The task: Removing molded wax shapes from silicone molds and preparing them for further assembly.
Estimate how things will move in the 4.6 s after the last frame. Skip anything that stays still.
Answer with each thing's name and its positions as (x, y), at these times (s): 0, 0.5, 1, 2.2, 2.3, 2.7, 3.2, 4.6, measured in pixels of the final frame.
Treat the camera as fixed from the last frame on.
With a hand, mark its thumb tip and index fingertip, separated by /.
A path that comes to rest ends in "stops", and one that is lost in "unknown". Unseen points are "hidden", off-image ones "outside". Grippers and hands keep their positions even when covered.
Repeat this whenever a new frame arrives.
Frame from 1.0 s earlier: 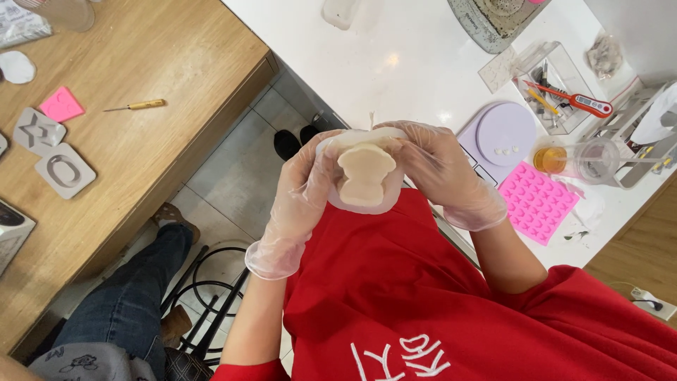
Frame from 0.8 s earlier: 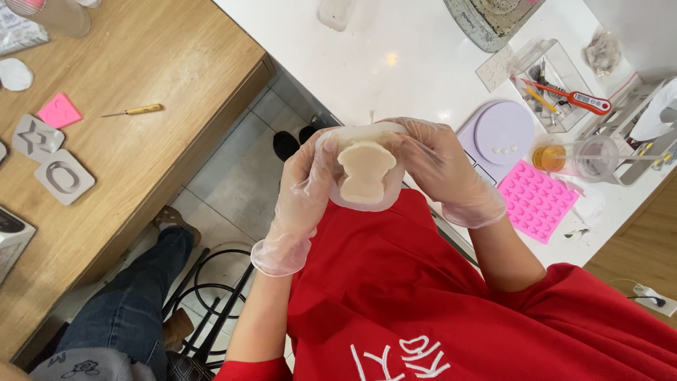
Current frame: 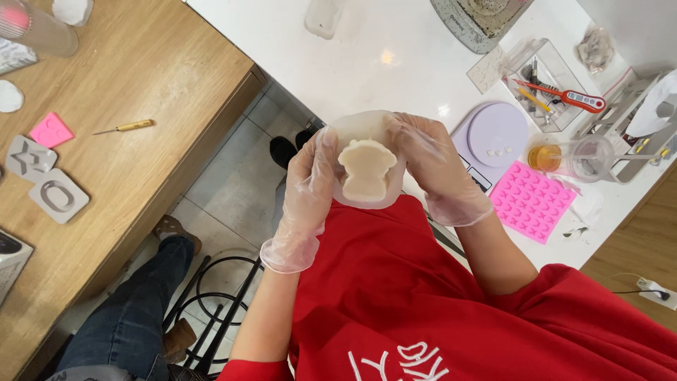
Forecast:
translucent silicone mold: (367, 159) (386, 122) (393, 110) (393, 100) (391, 98) (390, 101) (399, 103) (390, 118)
cream molded wax figure: (366, 170) (387, 130) (392, 118) (399, 106) (397, 104) (393, 107) (402, 110) (392, 120)
left hand: (334, 133)/(354, 158) (355, 97)/(371, 112) (369, 81)/(382, 91) (376, 71)/(372, 71) (373, 74)/(372, 73) (368, 79)/(369, 83) (384, 79)/(383, 86) (381, 94)/(386, 99)
right hand: (390, 129)/(392, 155) (411, 95)/(397, 111) (419, 85)/(400, 92) (412, 80)/(398, 85) (412, 80)/(399, 84) (399, 93)/(407, 68) (407, 109)/(417, 81) (408, 111)/(401, 90)

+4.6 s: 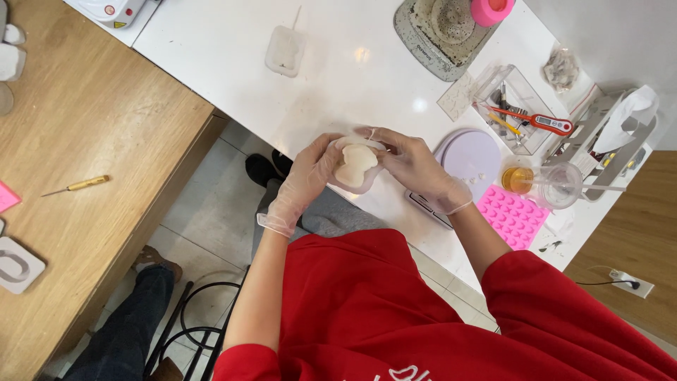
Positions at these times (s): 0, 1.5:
translucent silicone mold: (354, 163) (343, 227)
cream molded wax figure: (357, 165) (357, 215)
left hand: (341, 143)/(349, 142) (339, 188)/(345, 205)
right hand: (371, 155)/(362, 134) (366, 224)/(349, 196)

